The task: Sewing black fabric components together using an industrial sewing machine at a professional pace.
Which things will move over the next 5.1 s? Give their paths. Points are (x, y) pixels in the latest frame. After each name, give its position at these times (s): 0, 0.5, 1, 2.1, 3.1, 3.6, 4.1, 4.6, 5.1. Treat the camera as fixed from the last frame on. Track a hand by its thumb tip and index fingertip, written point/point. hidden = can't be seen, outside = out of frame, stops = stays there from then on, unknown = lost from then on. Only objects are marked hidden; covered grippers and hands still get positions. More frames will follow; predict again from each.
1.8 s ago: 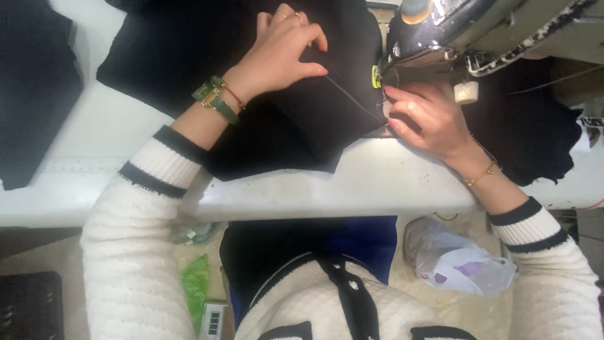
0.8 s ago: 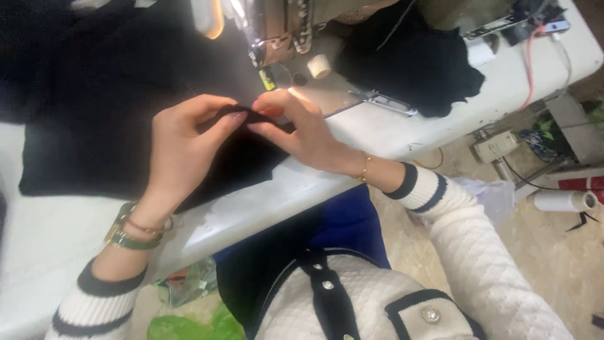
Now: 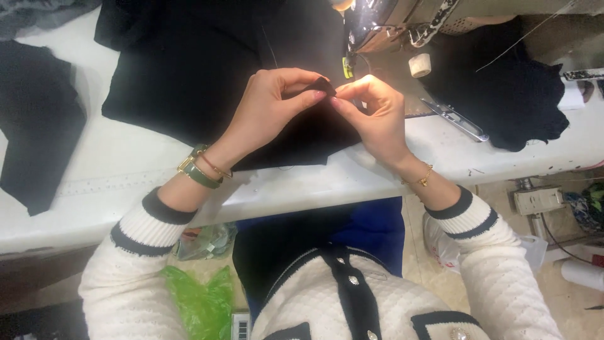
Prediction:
large black garment with chalk lines: (222, 71) (218, 72) (235, 76) (260, 86) (258, 94) (251, 96) (253, 94) (254, 91) (253, 85)
left hand: (323, 93)/(325, 78) (322, 89)/(322, 75) (237, 46)/(231, 33) (353, 175)/(360, 178) (353, 195)/(365, 167) (351, 196)/(363, 167) (353, 192)/(366, 164) (355, 192)/(367, 162) (354, 184)/(364, 153)
right hand: (331, 98)/(336, 95) (334, 99)/(338, 96) (318, 94)/(327, 86) (371, 175)/(368, 170) (377, 109)/(372, 108) (362, 87)/(358, 90) (362, 87)/(366, 83) (365, 114)/(366, 102) (364, 110)/(365, 97)

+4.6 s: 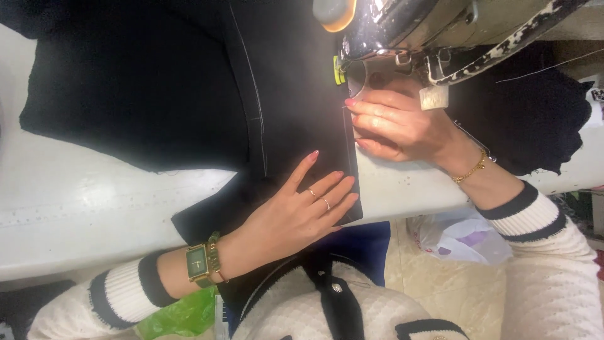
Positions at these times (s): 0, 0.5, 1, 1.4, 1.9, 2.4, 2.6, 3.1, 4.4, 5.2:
large black garment with chalk lines: (217, 104) (216, 96) (214, 88) (213, 82) (214, 78) (218, 75) (219, 75) (219, 76) (200, 68) (201, 56)
left hand: (338, 228)/(354, 197) (339, 220)/(352, 187) (335, 202)/(348, 169) (336, 186)/(348, 154) (335, 175)/(347, 144) (337, 170)/(347, 140) (334, 173)/(348, 140) (335, 172)/(346, 137) (330, 163)/(341, 129) (331, 135)/(339, 100)
right hand: (356, 137)/(358, 123) (355, 131)/(357, 116) (353, 132)/(358, 113) (356, 123)/(358, 110) (354, 129)/(355, 104) (367, 145)/(365, 134) (368, 153)/(366, 140) (370, 149)/(368, 140) (364, 144)/(362, 133) (356, 125)/(363, 111)

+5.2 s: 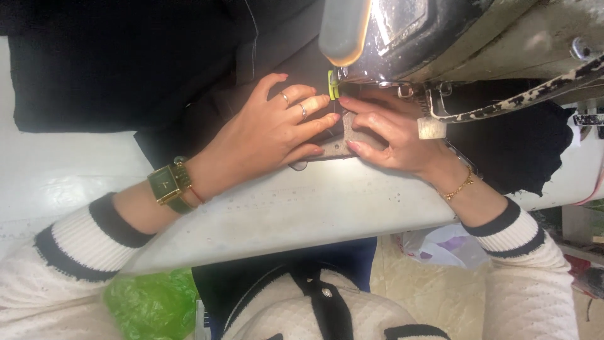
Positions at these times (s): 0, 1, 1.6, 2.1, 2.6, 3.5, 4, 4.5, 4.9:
large black garment with chalk lines: (189, 68) (176, 75) (212, 120) (218, 134) (216, 131) (221, 137) (219, 134) (212, 132) (199, 114)
left hand: (323, 153)/(332, 118) (302, 101)/(316, 77) (332, 203)/(331, 208) (328, 211)/(333, 206) (324, 211)/(329, 207) (324, 212)/(338, 208) (325, 213)/(342, 206) (322, 233)/(334, 213) (318, 236)/(332, 212)
right hand: (349, 144)/(356, 129) (342, 137)/(355, 128) (350, 216)/(353, 187) (354, 244)/(359, 234) (351, 245)/(358, 233) (354, 252)/(359, 237) (352, 249)/(357, 233) (363, 213)/(367, 195) (350, 152)/(356, 141)

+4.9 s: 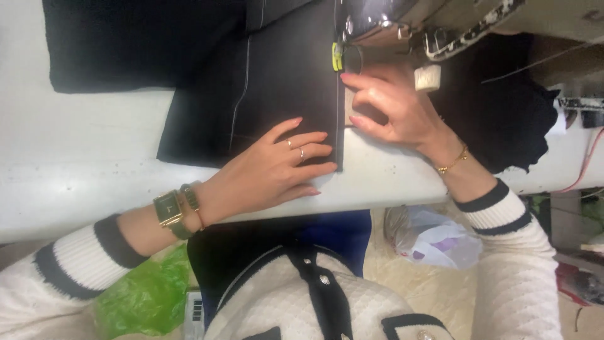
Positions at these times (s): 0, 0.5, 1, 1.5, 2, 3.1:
large black garment with chalk lines: (212, 66) (212, 53) (213, 48) (215, 45) (209, 36) (207, 22)
left hand: (319, 192)/(333, 169) (318, 185)/(334, 159) (319, 168)/(335, 140) (322, 149)/(336, 121) (322, 131)/(337, 105) (324, 91)/(334, 76)
right hand: (352, 116)/(358, 106) (352, 137)/(351, 119) (354, 139)/(352, 121) (358, 142)/(357, 125) (357, 139)/(359, 123) (351, 124)/(355, 103)

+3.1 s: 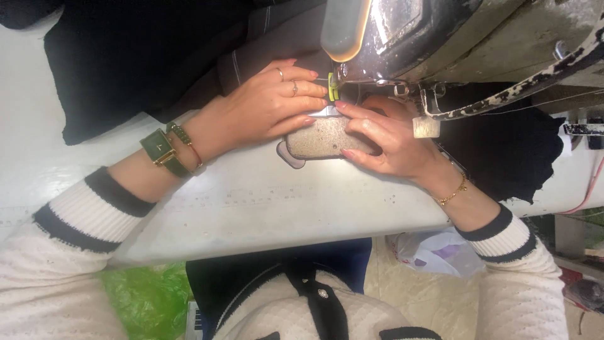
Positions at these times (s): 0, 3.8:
large black garment with chalk lines: (189, 57) (173, 55)
left hand: (313, 122)/(324, 106) (246, 67)/(258, 78)
right hand: (343, 154)/(346, 133) (575, 148)/(603, 146)

